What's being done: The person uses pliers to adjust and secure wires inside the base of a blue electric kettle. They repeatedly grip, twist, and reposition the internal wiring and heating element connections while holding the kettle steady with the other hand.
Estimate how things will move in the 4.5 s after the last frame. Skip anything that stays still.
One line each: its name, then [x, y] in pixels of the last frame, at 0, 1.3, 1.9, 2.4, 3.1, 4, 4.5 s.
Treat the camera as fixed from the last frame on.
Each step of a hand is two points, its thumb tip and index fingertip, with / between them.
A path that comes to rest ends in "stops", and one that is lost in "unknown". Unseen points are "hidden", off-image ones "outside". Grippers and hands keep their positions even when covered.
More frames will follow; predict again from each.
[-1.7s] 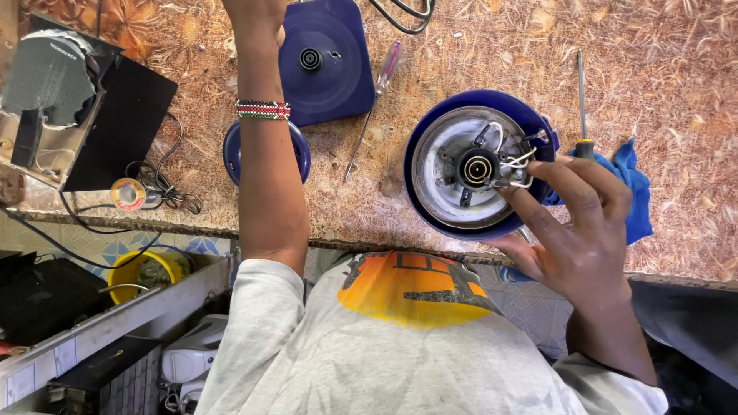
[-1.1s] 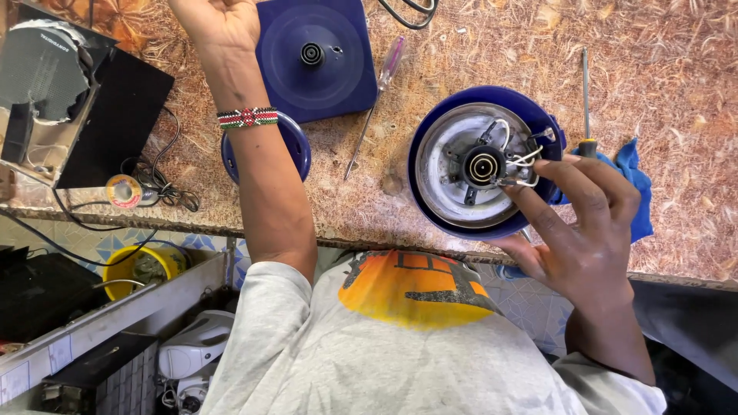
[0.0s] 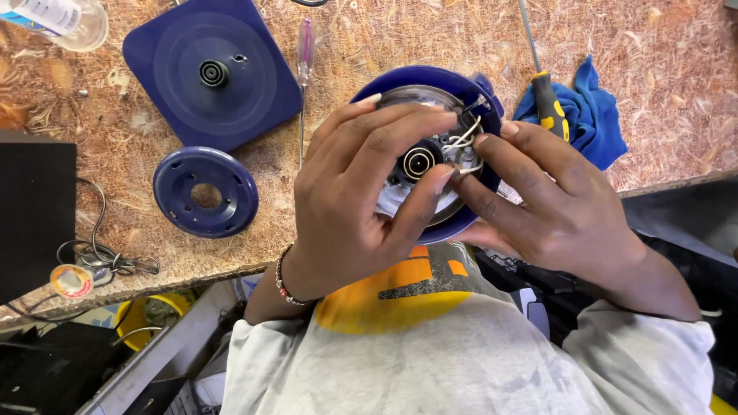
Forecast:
orange and grey pliers: hidden [500, 120] [642, 204] [565, 169] [638, 168] [563, 164] [568, 163]
blue electric kettle: [423, 154] [430, 157] [426, 167] [421, 172] [432, 177] stops
left hand: [441, 162]/[445, 123] [445, 164]/[449, 138] [441, 177]/[445, 162] [439, 172]/[442, 169] [454, 176]/[455, 170] [447, 174]/[451, 171] [447, 174]/[451, 171]
right hand: [446, 236]/[461, 173] [501, 126]/[490, 124] outside/[697, 241] [688, 202]/[537, 164] [648, 191]/[608, 203] [715, 202]/[572, 165] [697, 171]/[565, 167]

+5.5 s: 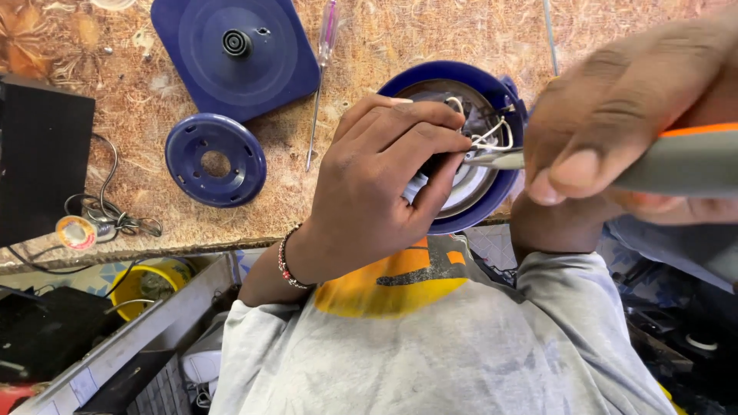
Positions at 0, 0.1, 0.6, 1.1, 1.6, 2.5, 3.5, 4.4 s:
orange and grey pliers: [646, 164] [635, 179] [582, 147] [569, 137] [659, 209] [713, 161] [634, 141] [699, 127]
left hand: [462, 148]/[463, 145] [460, 146]/[463, 143] [461, 146]/[464, 144] [463, 145]/[466, 142] [470, 148]/[470, 142] [469, 159]/[478, 147] [471, 149]/[475, 143] [475, 148]/[479, 139]
right hand: [632, 185]/[637, 197] [662, 190]/[631, 205] outside/[589, 148] [724, 144]/[569, 162] outside/[615, 220] outside/[669, 203] outside/[565, 119] outside/[602, 194]

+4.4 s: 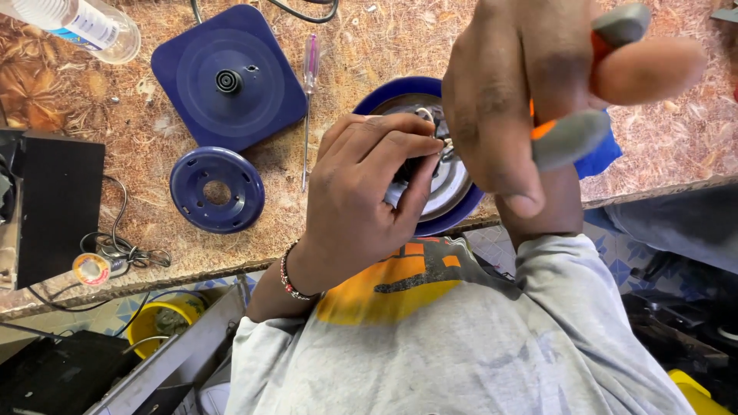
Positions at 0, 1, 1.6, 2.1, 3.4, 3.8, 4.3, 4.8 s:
orange and grey pliers: [571, 115] [521, 139] [522, 124] [555, 154] [488, 190] hidden hidden hidden
blue electric kettle: [417, 157] [417, 158] [419, 160] [427, 166] [422, 142] [424, 149] [422, 153] [424, 156]
left hand: [433, 154]/[436, 146] [435, 156]/[437, 150] [429, 159]/[430, 156] [444, 165]/[444, 160] [442, 144]/[437, 138] [441, 150]/[437, 147] stops
right hand: [622, 117]/[526, 180] [606, 146]/[488, 133] [649, 99]/[527, 169] [633, 142]/[535, 179] [467, 179]/[488, 148] [535, 199]/[526, 176] [448, 247]/[464, 157] [462, 231]/[457, 166]

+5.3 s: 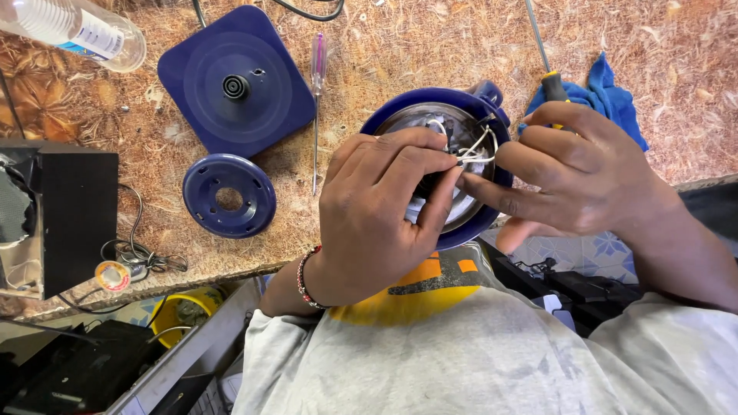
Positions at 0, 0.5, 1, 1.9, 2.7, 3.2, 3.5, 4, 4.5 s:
left hand: [454, 166]/[449, 162] [452, 164]/[446, 164] [448, 165]/[446, 165] [451, 169]/[449, 166] [455, 173]/[450, 170] [455, 175]/[449, 169] [459, 176]/[450, 172] [460, 177]/[454, 171] [451, 180]/[440, 170]
right hand: [501, 255]/[469, 176] [492, 253]/[469, 177] [487, 251]/[467, 178] [477, 243]/[470, 172] [474, 241]/[470, 180] [470, 240]/[471, 182] [465, 242]/[473, 181] [462, 184]/[492, 174] [481, 176]/[482, 158]

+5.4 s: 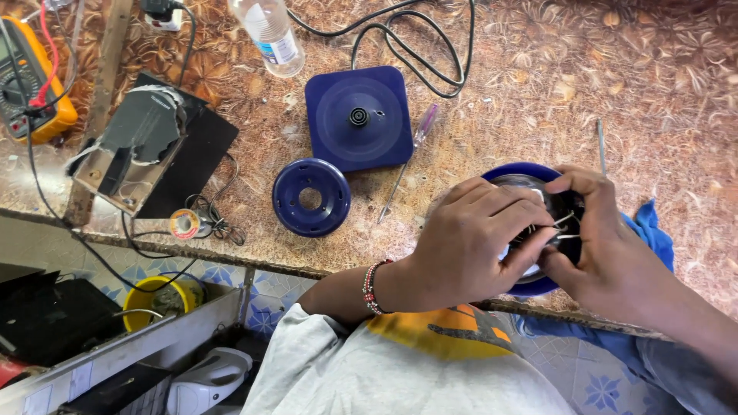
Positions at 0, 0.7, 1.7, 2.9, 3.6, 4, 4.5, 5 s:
blue electric kettle: [522, 228] [538, 227] [533, 226] [533, 230] [536, 229] [536, 228] [533, 230] [528, 231]
left hand: [550, 230]/[544, 220] [556, 227]/[558, 219] [560, 224]/[568, 219] [568, 231]/[574, 224] [570, 232]/[571, 225] [571, 234]/[571, 226] [570, 236]/[571, 226] [570, 233]/[566, 224]
right hand: [551, 253]/[555, 191] [564, 257]/[584, 186] [551, 237]/[578, 263] [564, 249]/[559, 232] [567, 246]/[548, 233] [564, 243]/[555, 230] [560, 250]/[553, 239] [553, 247]/[547, 235]

